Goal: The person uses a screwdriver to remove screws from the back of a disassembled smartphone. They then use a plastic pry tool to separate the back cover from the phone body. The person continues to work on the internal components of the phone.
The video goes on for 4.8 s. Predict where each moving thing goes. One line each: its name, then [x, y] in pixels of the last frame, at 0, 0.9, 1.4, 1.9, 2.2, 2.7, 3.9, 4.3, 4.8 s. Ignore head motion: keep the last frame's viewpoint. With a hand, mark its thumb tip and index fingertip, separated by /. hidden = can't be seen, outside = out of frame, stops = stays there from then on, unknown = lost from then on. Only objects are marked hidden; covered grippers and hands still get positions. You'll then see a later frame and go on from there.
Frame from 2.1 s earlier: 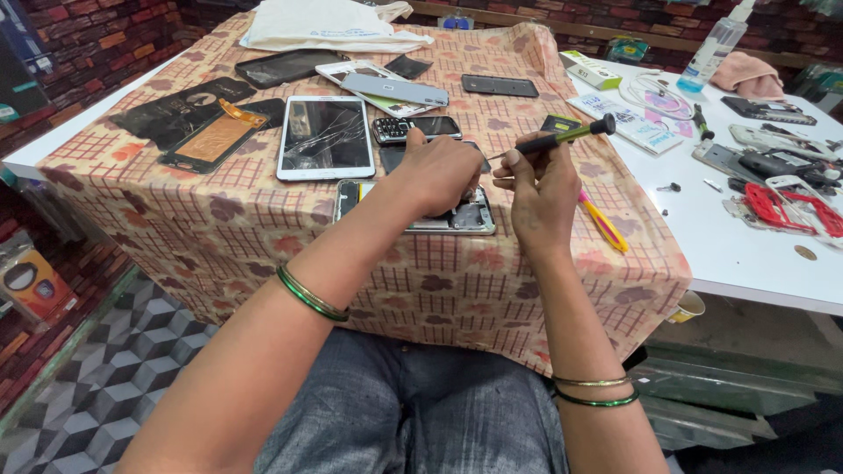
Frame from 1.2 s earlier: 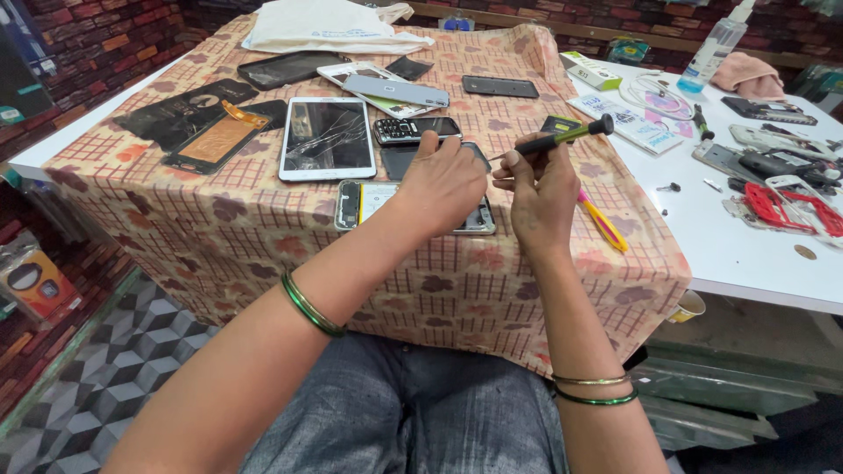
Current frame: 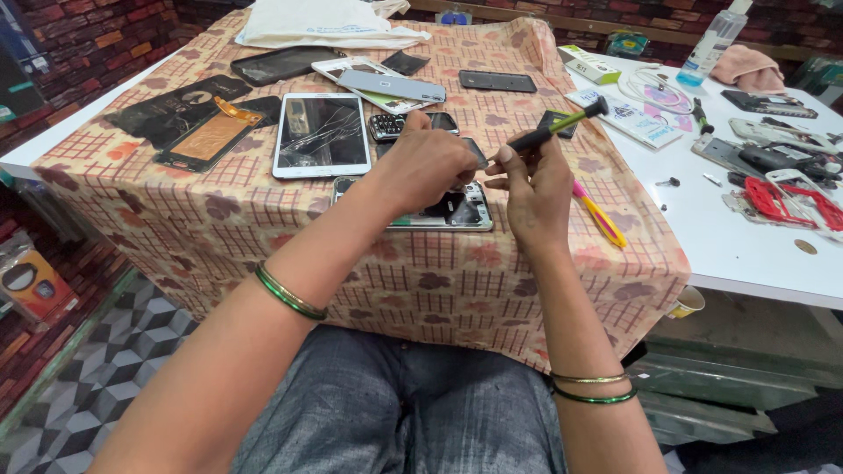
black and green screwdriver: [547, 132] [517, 135] [502, 132] [500, 130] [506, 131] [497, 131] [535, 129] stops
left hand: [452, 173]/[456, 186] [452, 192]/[457, 187] [487, 112]/[494, 88] [510, 129]/[502, 107] [513, 129]/[501, 112] [503, 129]/[507, 103] [469, 170]/[466, 167] [473, 187]/[469, 187] [465, 210]/[461, 188]
right hand: [503, 147]/[508, 146] [483, 162]/[491, 164] [485, 166]/[479, 152] [470, 165]/[487, 157] [488, 163]/[494, 146] [482, 166]/[477, 150] [498, 151]/[512, 142] stops

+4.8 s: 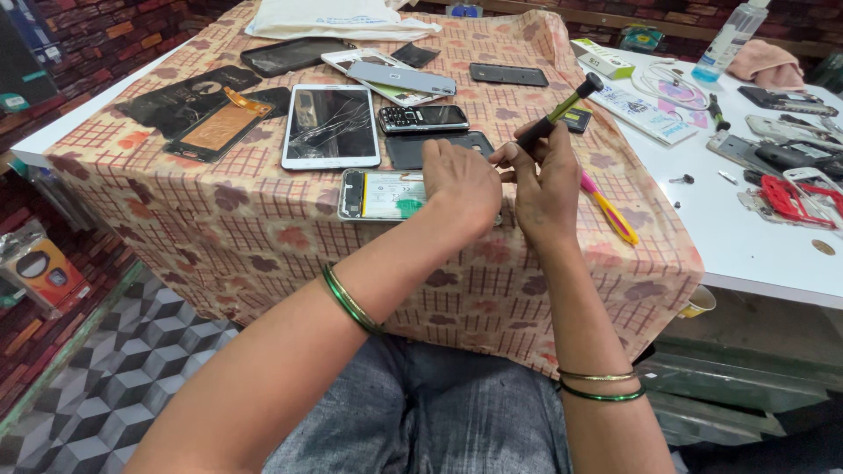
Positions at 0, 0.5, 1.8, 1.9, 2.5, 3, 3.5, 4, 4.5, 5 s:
black and green screwdriver: [548, 122] [546, 121] [549, 125] [546, 124] [529, 119] [541, 128] [525, 134] [522, 148] [516, 135] [516, 138]
left hand: [471, 205]/[468, 182] [448, 184]/[456, 177] [418, 136]/[424, 132] [420, 133]/[423, 131] [474, 128]/[468, 125] [471, 155]/[476, 149] [479, 131]/[478, 136] [512, 129]/[517, 118] [529, 110]/[549, 100] [526, 113]/[547, 100]
right hand: [512, 144]/[521, 135] [511, 143]/[521, 134] [510, 147]/[536, 123] [509, 150]/[544, 116] [506, 142]/[515, 118] [521, 149]/[524, 134] [510, 158]/[506, 135] [506, 169]/[504, 146] [500, 163]/[497, 147] [499, 166]/[498, 141]

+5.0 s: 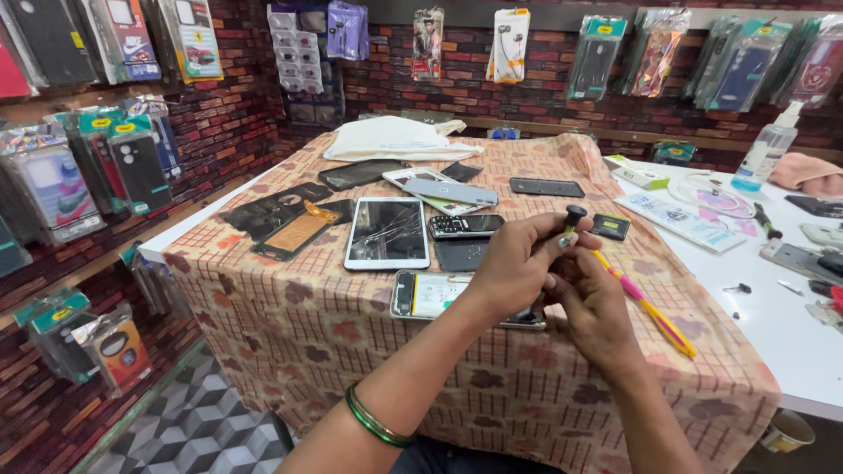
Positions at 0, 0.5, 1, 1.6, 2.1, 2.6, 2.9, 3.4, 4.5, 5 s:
left hand: [569, 236]/[588, 225] [564, 244]/[583, 229] [564, 236]/[584, 220] [572, 235]/[578, 220] [570, 241]/[573, 224] [577, 259]/[570, 243] [584, 246]/[575, 229] [579, 256]/[575, 242] [584, 255]/[580, 238] [576, 259]/[566, 242]
right hand: [547, 278]/[544, 256] [552, 276]/[546, 262] [551, 278]/[545, 257] [549, 280]/[545, 260] [551, 287]/[548, 281] [549, 292]/[553, 268] [554, 280]/[555, 266] [552, 285]/[556, 256] [553, 286]/[556, 250] [545, 294]/[547, 276]

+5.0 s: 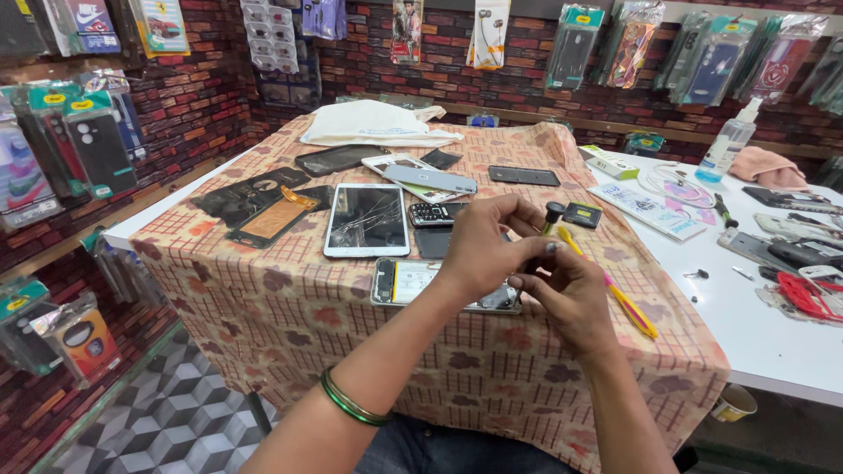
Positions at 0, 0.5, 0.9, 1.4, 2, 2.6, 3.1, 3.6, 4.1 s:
black and green screwdriver: [537, 248] [527, 242] [533, 247] [532, 245] [530, 240] [524, 241] [531, 245] [576, 228] [593, 230]
left hand: [549, 243]/[540, 227] [533, 233]/[545, 217] [552, 245]/[548, 226] [549, 250]/[538, 226] [539, 242]/[543, 220] [526, 242]/[540, 219] [539, 249]/[539, 229] [516, 264]/[517, 254] [509, 294]/[512, 293]
right hand: [519, 278]/[521, 260] [528, 265]/[517, 244] [526, 273]/[533, 248] [521, 276]/[521, 252] [523, 268]/[514, 259] [524, 269]/[510, 256] [520, 270]/[523, 255] [557, 247]/[558, 233] [568, 242]/[573, 237]

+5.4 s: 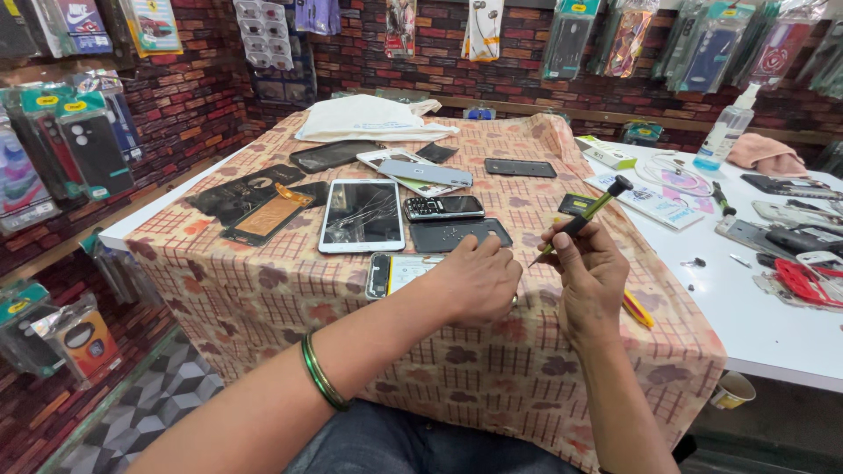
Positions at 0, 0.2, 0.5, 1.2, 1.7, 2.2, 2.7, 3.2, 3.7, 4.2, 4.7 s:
black and green screwdriver: [581, 221] [581, 221] [580, 220] [576, 220] [575, 219] [574, 218] [591, 219] [545, 226] [529, 231] [533, 234] [551, 232]
left hand: [504, 290]/[500, 277] [503, 290]/[498, 275] [479, 255]/[473, 245] [446, 217]/[441, 216] [441, 214]/[439, 217] [443, 210]/[440, 214] [444, 290]/[421, 253] [412, 311]/[380, 248] [408, 297]/[365, 264] [411, 304]/[371, 267] [410, 308]/[372, 262]
right hand: [559, 234]/[558, 227] [558, 234]/[557, 227] [557, 235]/[557, 229] [554, 235]/[553, 228] [552, 237]/[552, 229] [551, 236]/[552, 230] [576, 226]/[568, 228] [548, 228]/[539, 247] [514, 237]/[529, 252] [511, 248]/[539, 263] [503, 264]/[538, 258]

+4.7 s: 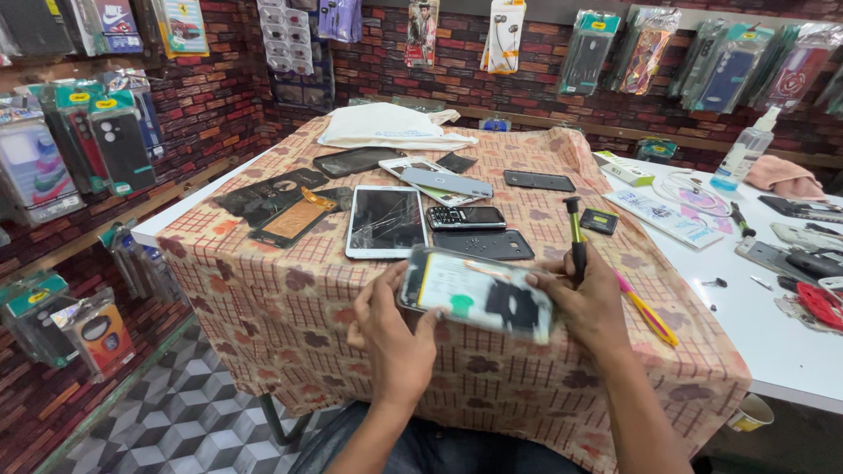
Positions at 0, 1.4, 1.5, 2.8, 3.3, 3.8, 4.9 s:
black and green screwdriver: [578, 244] [575, 260] [575, 262] [631, 265] [649, 391] [552, 430] [497, 341]
opened smartphone with exposed battery: [477, 294] [475, 304] [475, 298] [472, 295] [478, 296] [487, 303] [499, 307]
left hand: [438, 313]/[403, 267] [431, 282]/[422, 264] [427, 276]/[435, 265] [380, 255]/[482, 232] [392, 250]/[495, 238] [403, 250]/[511, 252] [420, 244]/[511, 254]
right hand: [530, 273]/[565, 269] [534, 304]/[567, 292] [535, 307]/[569, 293] [641, 277]/[606, 280] [620, 375]/[619, 371] [538, 411]/[543, 388] [484, 322]/[489, 309]

